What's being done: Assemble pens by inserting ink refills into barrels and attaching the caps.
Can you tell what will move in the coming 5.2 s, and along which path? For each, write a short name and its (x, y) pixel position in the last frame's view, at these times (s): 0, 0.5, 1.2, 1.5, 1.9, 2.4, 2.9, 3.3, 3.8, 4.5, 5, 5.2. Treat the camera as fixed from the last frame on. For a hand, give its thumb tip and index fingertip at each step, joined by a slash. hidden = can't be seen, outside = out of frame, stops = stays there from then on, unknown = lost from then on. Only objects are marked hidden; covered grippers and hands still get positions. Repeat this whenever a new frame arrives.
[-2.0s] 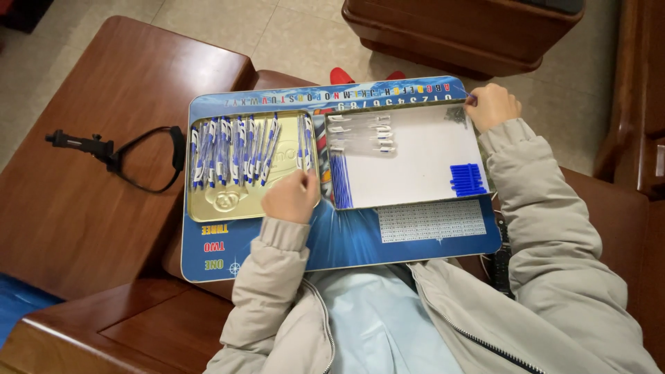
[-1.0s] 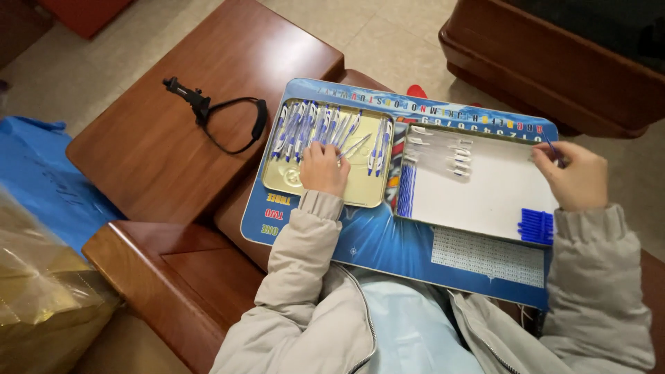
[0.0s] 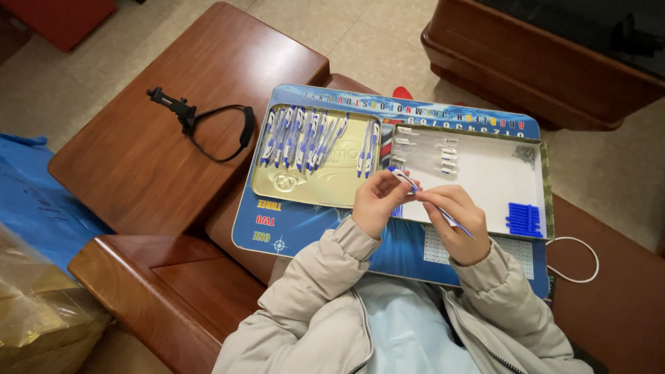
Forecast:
thin blue poking rod: (455, 222) (459, 197) (457, 201) (494, 195) (534, 187) (529, 195) (482, 203) (491, 193) (540, 122) (472, 131) (459, 128) (454, 145)
clear pen barrel with white clip: (415, 188) (413, 196) (424, 203) (424, 214) (424, 214) (424, 214) (429, 206) (459, 194) (530, 116) (435, 134) (437, 141) (437, 141)
blue pen plunger cap: (392, 169) (415, 191) (435, 196) (456, 201) (529, 206) (522, 208) hidden hidden hidden hidden hidden hidden
blue ink refill: hidden hidden hidden hidden hidden hidden hidden hidden (442, 187) (450, 200) (429, 181) (423, 177)
left hand: (412, 185)/(407, 173) (426, 201)/(421, 185) (433, 208)/(428, 194) (437, 213)/(440, 206) (433, 218)/(435, 212) (432, 218)/(435, 211) (413, 193)/(415, 180) (421, 201)/(426, 196) (428, 211)/(436, 206) (433, 221)/(440, 220) (422, 208)/(431, 202) (421, 203)/(428, 196)
right hand: (424, 203)/(420, 195) (436, 193)/(432, 191) (432, 199)/(431, 189) (468, 197)/(463, 191) (525, 191)/(528, 180) (519, 205)/(523, 207) (476, 211)/(469, 205) (468, 201)/(469, 185) (506, 132)/(509, 129) (460, 134)/(456, 123) (439, 125)/(431, 127) (437, 152)/(430, 151)

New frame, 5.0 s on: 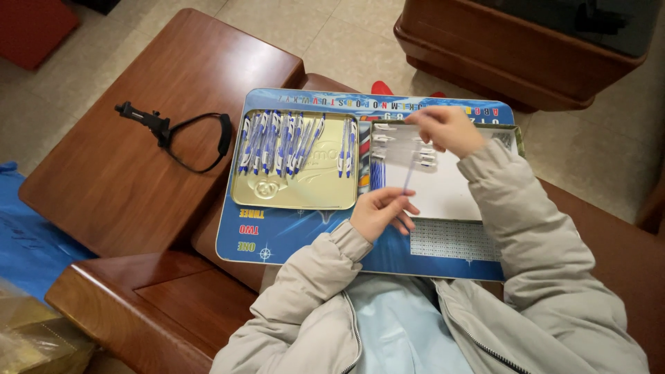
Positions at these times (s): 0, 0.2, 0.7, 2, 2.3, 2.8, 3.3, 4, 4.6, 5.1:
thin blue poking rod: (434, 117) (430, 136) (501, 87) (524, 119) (522, 121) (480, 160) (424, 186) (439, 203) (449, 187) (439, 193)
blue ink refill: (409, 172) (403, 169) (379, 180) hidden hidden hidden hidden hidden hidden hidden
clear pen barrel with white clip: (311, 143) (311, 143) (311, 143) (313, 142) (325, 149) (428, 183) (398, 195) (395, 186) (405, 198) (406, 200)
blue pen plunger cap: hidden hidden hidden hidden hidden (468, 165) (416, 181) (371, 165) (401, 187) (419, 188)
left hand: (406, 200)/(414, 193) (404, 195)/(410, 188) (383, 201)/(382, 175) (315, 170)/(308, 161) (313, 170)/(306, 172) (403, 196)/(401, 191) (396, 188)/(407, 187) (387, 177)/(386, 169) (411, 197)/(406, 186) (417, 204)/(413, 190)
right hand: (415, 116)/(408, 119) (414, 143)/(407, 143) (483, 98)/(480, 97) (516, 120)/(515, 120) (513, 122)/(507, 122) (468, 158)/(459, 155) (407, 190)/(407, 176) (414, 188)/(404, 183) (431, 178)/(409, 190) (418, 190)/(416, 183)

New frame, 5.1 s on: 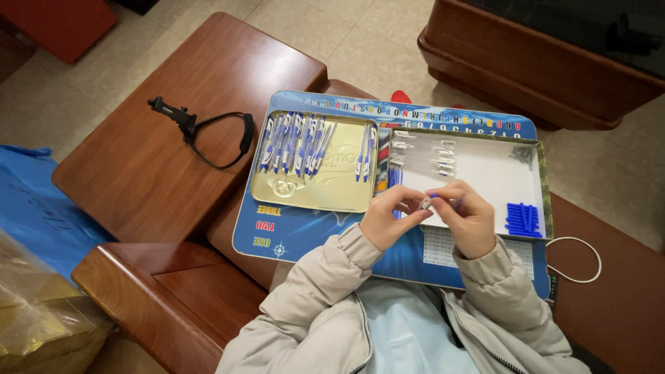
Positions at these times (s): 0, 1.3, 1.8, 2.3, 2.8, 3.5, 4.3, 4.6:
thin blue poking rod: (453, 202) (515, 218) (522, 217) (458, 221) (448, 156) (455, 146) (487, 131) (553, 114)
clear pen barrel with white clip: (421, 205) (409, 207) (406, 203) (417, 195) (433, 151) stops
blue pen plunger cap: (433, 195) (521, 224) (527, 225) hidden hidden hidden hidden hidden
blue ink refill: hidden hidden hidden hidden (420, 181) (452, 212) (423, 184) (401, 194)
left hand: (431, 211)/(427, 197) (419, 211)/(422, 206) (414, 207)/(417, 202) (395, 184)/(392, 173) (409, 196)/(415, 191) (425, 227)/(431, 225) (410, 202)/(407, 200) (400, 210)/(393, 220)
right hand: (433, 197)/(431, 190) (509, 228)/(507, 228) (517, 230)/(514, 227) (442, 233)/(436, 201) (428, 157)/(429, 147) (444, 152)/(446, 137) (460, 138)/(454, 130) (518, 121)/(517, 118)

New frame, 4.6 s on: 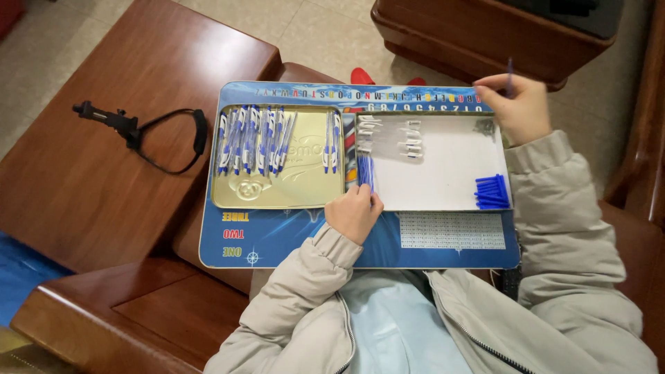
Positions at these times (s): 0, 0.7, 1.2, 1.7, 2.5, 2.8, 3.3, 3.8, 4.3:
thin blue poking rod: (509, 79) (501, 116) (483, 119) (430, 126) (453, 127) (479, 125) (496, 112) (538, 85) (416, 197)
blue ink refill: (369, 175) (383, 176) stops
clear pen barrel with white clip: (287, 142) (287, 142) (287, 142) (287, 142) (287, 142) (300, 146) (306, 138) (300, 150) (372, 169)
left hand: (369, 193)/(363, 204) (378, 191)/(363, 198) (292, 166)/(282, 154) (292, 167)/(282, 159) (293, 168)/(285, 159) (291, 166)/(283, 164) (293, 145)/(294, 140) (265, 141)/(261, 134) (364, 164)/(361, 148)
right hand: (476, 89)/(476, 85) (502, 124)/(499, 118) (474, 125)/(474, 119) (425, 139)/(428, 131) (451, 142)/(448, 133) (471, 136)/(475, 132) (500, 125)/(504, 124) (523, 97)/(511, 99) (394, 185)/(383, 177)

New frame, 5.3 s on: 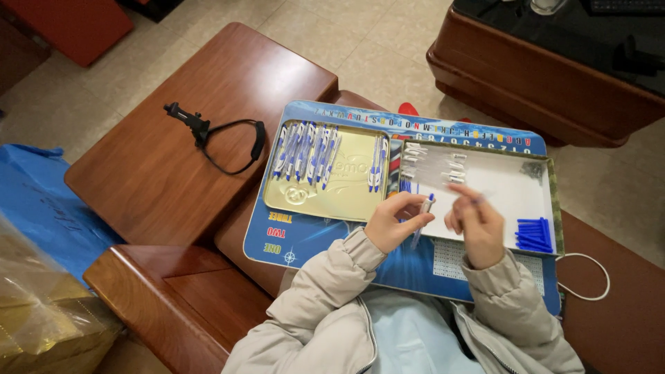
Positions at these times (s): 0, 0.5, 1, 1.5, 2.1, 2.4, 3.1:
thin blue poking rod: (480, 201) (491, 211) (528, 219) (535, 227) (467, 243) (509, 203) (560, 130)
clear pen barrel with white clip: (423, 219) (431, 229) (426, 224) (425, 222) (431, 223) (454, 203) (536, 120)
blue pen plunger cap: (431, 197) (458, 219) (530, 228) (529, 226) hidden hidden hidden
blue ink refill: hidden hidden hidden hidden hidden (451, 203) (404, 204)
left hand: (432, 217)/(429, 200) (442, 234)/(446, 226) (435, 230)/(440, 223) (433, 228)/(440, 220) (415, 199)/(421, 192) (416, 202)/(423, 195) (403, 198)/(415, 203)
right hand: (463, 200)/(451, 184) (464, 213)/(459, 211) (520, 232)/(516, 225) (528, 245)/(524, 240) (457, 252)/(445, 226) (480, 206)/(479, 194) (536, 136)/(521, 115)

